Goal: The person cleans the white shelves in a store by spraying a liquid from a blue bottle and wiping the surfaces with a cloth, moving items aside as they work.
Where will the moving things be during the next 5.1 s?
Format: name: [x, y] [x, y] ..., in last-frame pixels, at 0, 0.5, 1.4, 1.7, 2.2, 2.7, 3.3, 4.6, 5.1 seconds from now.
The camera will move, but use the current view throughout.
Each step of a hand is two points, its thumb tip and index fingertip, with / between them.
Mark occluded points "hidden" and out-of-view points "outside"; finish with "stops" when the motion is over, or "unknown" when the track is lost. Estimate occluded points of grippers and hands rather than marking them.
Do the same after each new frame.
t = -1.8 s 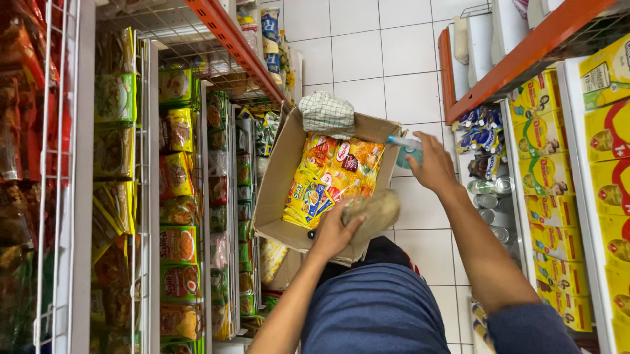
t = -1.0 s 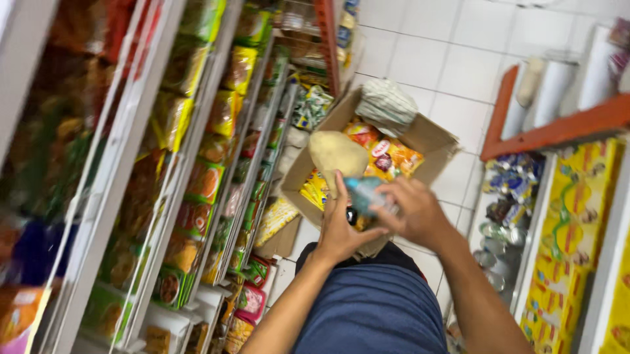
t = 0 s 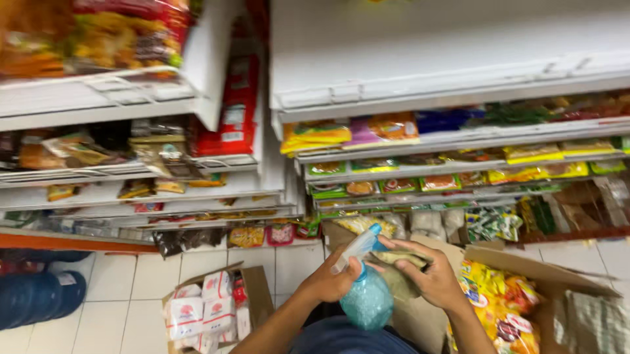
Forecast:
blue spray bottle: [365, 290] [290, 286] [309, 326] [327, 300] [259, 243] [176, 195] [173, 173] [165, 185] [204, 206]
khaki cleaning cloth: [400, 269] [368, 240] [378, 258] [390, 234] [490, 91] outside outside outside outside
left hand: [358, 262]/[377, 241] [257, 260]/[306, 233] [339, 273]/[347, 273] [361, 253]/[358, 251] [257, 203]/[271, 145] [189, 89]/[182, 52] [166, 82]/[178, 30] [156, 85]/[164, 27] [252, 108]/[256, 46]
right hand: [397, 264]/[391, 244] [397, 218]/[377, 216] [400, 245]/[388, 237] [411, 222]/[400, 212] [499, 106]/[529, 73] outside [345, 7]/outside outside outside

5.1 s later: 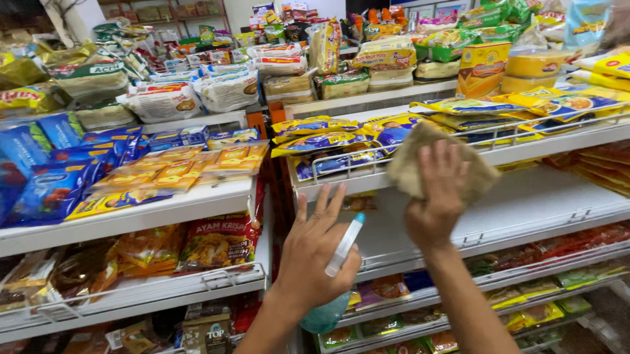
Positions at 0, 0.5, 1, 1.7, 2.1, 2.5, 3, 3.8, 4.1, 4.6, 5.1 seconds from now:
blue spray bottle: [328, 305] [366, 287] [404, 274] [345, 277] [355, 283] [365, 284] [401, 272] [439, 230] [462, 224] [456, 228] [400, 254]
khaki cleaning cloth: [440, 164] [487, 157] [465, 155] [375, 187] [385, 178] [362, 184] [532, 157] [521, 151] [596, 135] [585, 135] [444, 167]
left hand: [352, 252]/[353, 228] [378, 237]/[377, 214] [403, 234]/[400, 214] [340, 241]/[340, 224] [355, 258]/[359, 236] [364, 252]/[365, 232] [409, 233]/[409, 221] [452, 227]/[451, 207] [473, 223]/[471, 205] [466, 223]/[464, 203] [397, 236]/[392, 219]
right hand: [426, 184]/[425, 148] [485, 170]/[474, 152] [441, 171]/[450, 148] [366, 205]/[348, 195] [353, 194]/[354, 173] [352, 198]/[334, 188] [526, 161]/[537, 142] [505, 157]/[501, 138] [564, 135]/[602, 115] [559, 141]/[568, 119] [412, 178]/[419, 152]

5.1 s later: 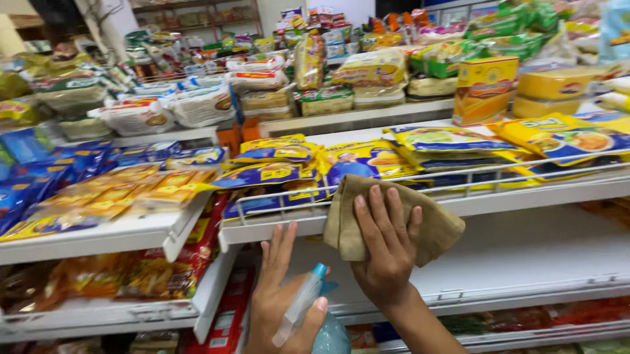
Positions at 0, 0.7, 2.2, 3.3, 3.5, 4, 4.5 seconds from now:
blue spray bottle: [321, 325] [333, 338] [423, 327] [525, 310] [540, 306] [592, 292] outside
khaki cleaning cloth: [389, 219] [407, 231] [492, 208] [591, 197] outside outside outside
left hand: [319, 302]/[323, 276] [341, 310]/[345, 287] [448, 287]/[444, 270] [557, 268]/[545, 245] [570, 267]/[558, 247] [613, 263]/[606, 240] outside
right hand: [353, 228]/[359, 199] [396, 249]/[376, 234] [473, 219]/[473, 193] [562, 208]/[576, 180] outside outside outside

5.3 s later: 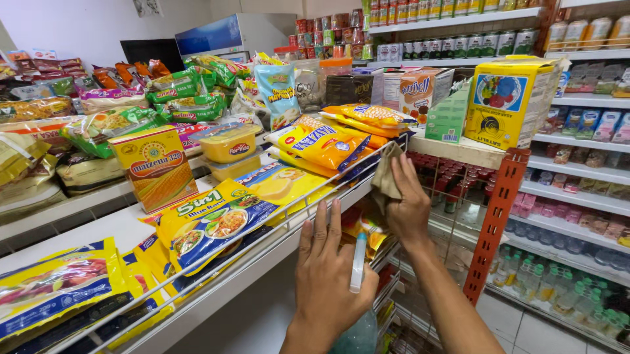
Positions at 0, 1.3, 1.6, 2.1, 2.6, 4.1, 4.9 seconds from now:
blue spray bottle: [356, 320] [364, 304] [359, 310] [360, 319] [349, 342] outside outside
khaki cleaning cloth: [390, 174] [383, 166] [362, 183] [365, 195] [354, 207] [304, 260] outside
left hand: [365, 269]/[350, 252] [371, 258]/[357, 242] [367, 256]/[356, 236] [368, 265]/[358, 243] [362, 294]/[343, 261] outside/[261, 353] outside
right hand: [383, 182]/[394, 155] [376, 181]/[387, 151] [362, 197]/[366, 168] [358, 210]/[359, 180] [342, 226]/[342, 196] [301, 282]/[291, 248] outside

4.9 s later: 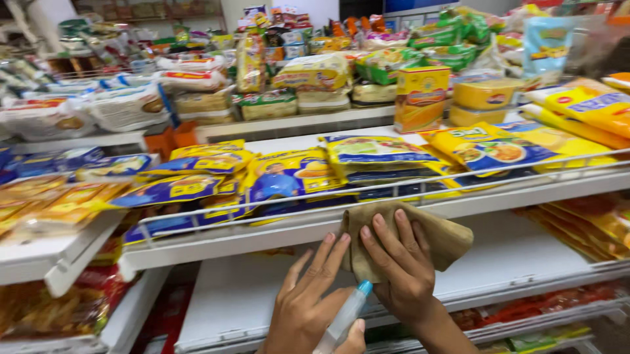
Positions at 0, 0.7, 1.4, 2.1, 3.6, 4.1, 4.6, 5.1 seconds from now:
blue spray bottle: [345, 320] outside outside outside [476, 290] [546, 277] [596, 268] outside
khaki cleaning cloth: [402, 239] [223, 263] [264, 230] [308, 237] [576, 186] [573, 189] outside outside
left hand: [356, 322]/[355, 295] outside/[175, 341] outside/[168, 335] [223, 347]/[234, 314] [487, 299]/[488, 275] [559, 277]/[564, 253] [610, 266]/[610, 247] outside
right hand: [374, 257]/[366, 231] [211, 288]/[172, 264] [228, 242]/[219, 217] [296, 254]/[277, 226] [567, 193]/[582, 170] [557, 206]/[564, 176] [622, 197]/outside outside

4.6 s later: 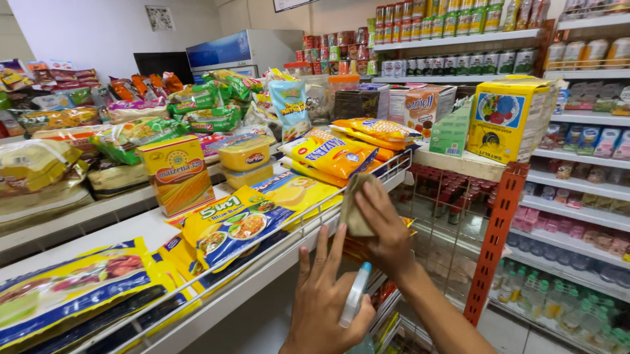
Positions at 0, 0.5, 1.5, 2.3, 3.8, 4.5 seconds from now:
blue spray bottle: [357, 307] [381, 299] [359, 332] outside outside outside
khaki cleaning cloth: [361, 205] [402, 174] [358, 207] [375, 299] [390, 272] [359, 303]
left hand: [365, 301]/[361, 280] [386, 274]/[382, 248] [365, 317]/[362, 291] outside/[346, 344] [383, 353]/[375, 318] outside
right hand: [362, 225]/[360, 195] [395, 191]/[404, 165] [370, 236]/[362, 195] [377, 322]/[377, 285] [386, 290]/[392, 264] [353, 319]/[361, 292]

